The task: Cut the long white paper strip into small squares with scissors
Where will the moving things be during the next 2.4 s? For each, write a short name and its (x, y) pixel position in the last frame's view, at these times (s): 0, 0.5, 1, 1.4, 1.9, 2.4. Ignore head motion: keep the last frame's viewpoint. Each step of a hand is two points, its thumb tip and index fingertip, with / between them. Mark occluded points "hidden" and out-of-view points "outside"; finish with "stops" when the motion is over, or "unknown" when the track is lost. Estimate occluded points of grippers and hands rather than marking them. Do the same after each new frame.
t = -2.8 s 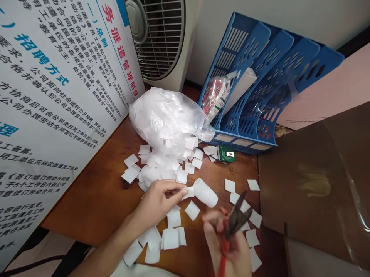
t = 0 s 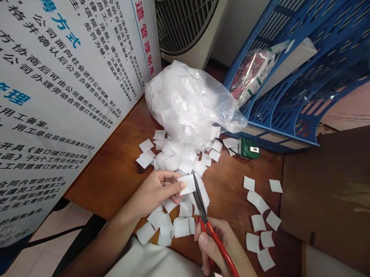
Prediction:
long white paper strip: (196, 187) (196, 189) (196, 190) (196, 190) (197, 191) (202, 201)
red-handled scissors: (206, 223) (206, 224) (205, 225) (204, 226) (203, 226) (245, 210)
left hand: (189, 184)/(188, 189) (189, 185)/(188, 189) (189, 187)/(188, 189) (189, 186)/(188, 190) (189, 187)/(187, 190) (210, 182)/(210, 178)
right hand: (200, 230)/(197, 233) (200, 231)/(198, 237) (199, 230)/(200, 243) (200, 228)/(198, 242) (197, 226)/(195, 249) (238, 220)/(242, 219)

